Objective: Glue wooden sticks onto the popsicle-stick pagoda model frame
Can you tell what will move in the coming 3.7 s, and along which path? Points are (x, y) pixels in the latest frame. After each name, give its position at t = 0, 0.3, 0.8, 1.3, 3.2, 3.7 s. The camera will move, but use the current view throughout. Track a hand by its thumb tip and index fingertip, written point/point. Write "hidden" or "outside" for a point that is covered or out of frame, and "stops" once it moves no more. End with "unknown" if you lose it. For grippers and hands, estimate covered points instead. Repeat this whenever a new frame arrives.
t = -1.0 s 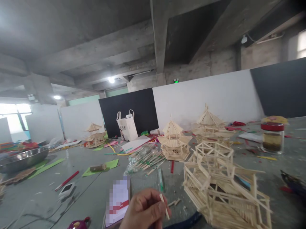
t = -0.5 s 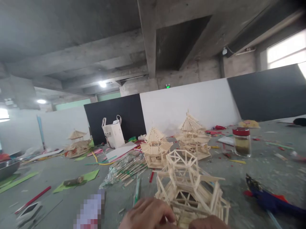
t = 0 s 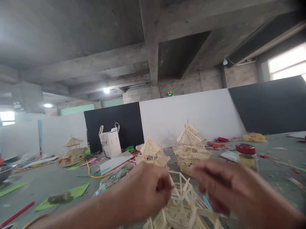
short wooden stick: hidden hidden (183, 174) (183, 174) (176, 172) (184, 177)
left hand: (166, 186)/(171, 191) (178, 173)/(178, 173) (182, 179)/(177, 178) (181, 177)/(177, 177) (175, 172)/(173, 174) (181, 179)/(178, 178)
right hand: (193, 161)/(197, 176) (180, 146)/(185, 154) (187, 165)/(191, 171) (189, 169)/(193, 175) (202, 187)/(203, 188) (191, 179)/(193, 186)

